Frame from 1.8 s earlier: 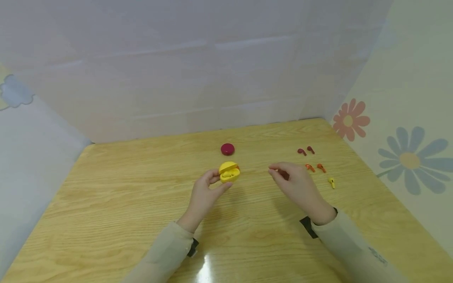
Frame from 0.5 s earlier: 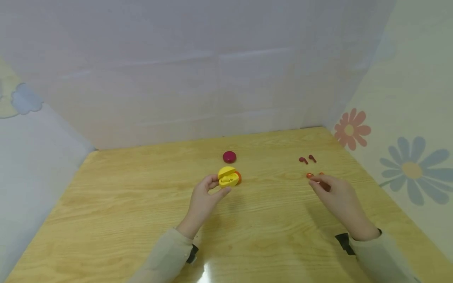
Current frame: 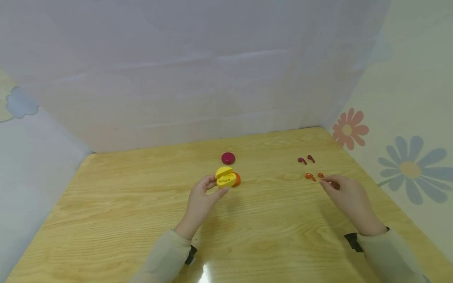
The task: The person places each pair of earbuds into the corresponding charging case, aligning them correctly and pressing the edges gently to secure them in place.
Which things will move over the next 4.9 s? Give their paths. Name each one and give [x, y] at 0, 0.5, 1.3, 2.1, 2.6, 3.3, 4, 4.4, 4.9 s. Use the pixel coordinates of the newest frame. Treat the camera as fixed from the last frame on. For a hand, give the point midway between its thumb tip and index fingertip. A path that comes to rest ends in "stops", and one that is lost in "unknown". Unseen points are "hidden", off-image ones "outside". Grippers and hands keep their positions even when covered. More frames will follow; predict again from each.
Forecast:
yellow earbud: [333, 191] [333, 191] [333, 191] [333, 192] [332, 191] [332, 190] [332, 188] [328, 186] [319, 185]
right hand: [326, 183] [334, 185] [339, 190] [343, 193] [344, 195] [342, 197] [342, 197] [337, 196] [326, 195]

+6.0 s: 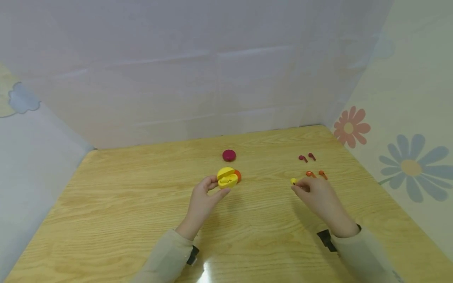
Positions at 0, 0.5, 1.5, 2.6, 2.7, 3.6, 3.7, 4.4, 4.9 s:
yellow charging case: [227, 178] [227, 178] [229, 179] [232, 179] [233, 179] [238, 180] stops
yellow earbud: [294, 182] [283, 181] [259, 180] [246, 178] [245, 178] [245, 172] [245, 172] [244, 174] [242, 180]
left hand: [231, 185] [230, 185] [233, 185] [237, 186] [238, 186] [246, 186] stops
right hand: [298, 190] [287, 190] [264, 188] [250, 187] [249, 187] [249, 181] [249, 181] [250, 178] [252, 180]

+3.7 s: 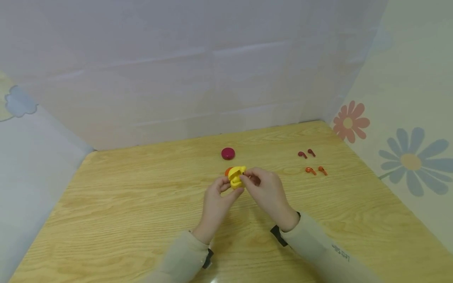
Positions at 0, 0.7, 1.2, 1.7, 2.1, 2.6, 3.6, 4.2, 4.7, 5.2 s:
yellow earbud: [243, 170] [242, 173] [241, 178] [242, 179] [243, 180] [244, 183] hidden hidden hidden hidden

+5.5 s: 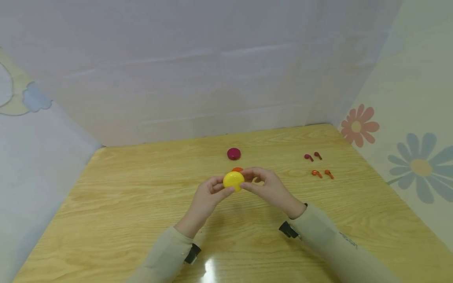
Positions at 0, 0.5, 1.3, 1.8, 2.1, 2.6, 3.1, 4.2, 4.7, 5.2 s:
yellow charging case: [234, 182] [227, 184] [214, 188] [207, 189] [203, 190] [195, 191] [189, 196] [186, 205] stops
left hand: [238, 184] [230, 186] [217, 190] [208, 191] [204, 191] [197, 193] [192, 199] [187, 209] [186, 214] [184, 214]
right hand: [244, 181] [238, 183] [224, 187] [216, 188] [212, 189] [204, 190] [199, 196] [195, 206] stops

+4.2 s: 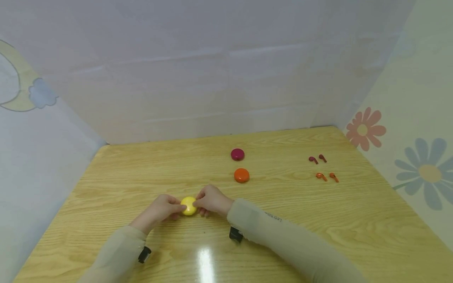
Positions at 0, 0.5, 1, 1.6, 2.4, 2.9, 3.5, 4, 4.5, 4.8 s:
left hand: [190, 210] [188, 214] [187, 214] [185, 215] [192, 187] [211, 184] [227, 184] [235, 182] [237, 179] [240, 179]
right hand: [197, 206] [198, 209] [198, 209] [201, 207] [229, 189] [243, 180] [251, 176] stops

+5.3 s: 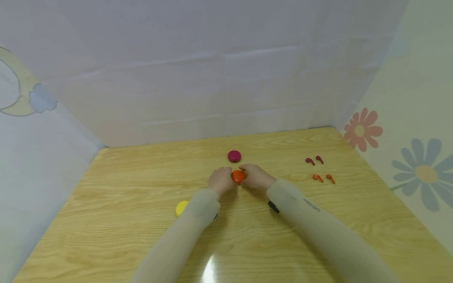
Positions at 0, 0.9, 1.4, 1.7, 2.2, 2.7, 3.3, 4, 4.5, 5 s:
orange charging case: [238, 177] [238, 176] [238, 171] [238, 168] [239, 167] [239, 168] [238, 170] [237, 172] [239, 174] [239, 176]
left hand: [238, 183] [241, 181] [241, 173] [241, 169] [242, 167] [242, 167] [241, 171] [241, 173] [243, 175] [243, 178]

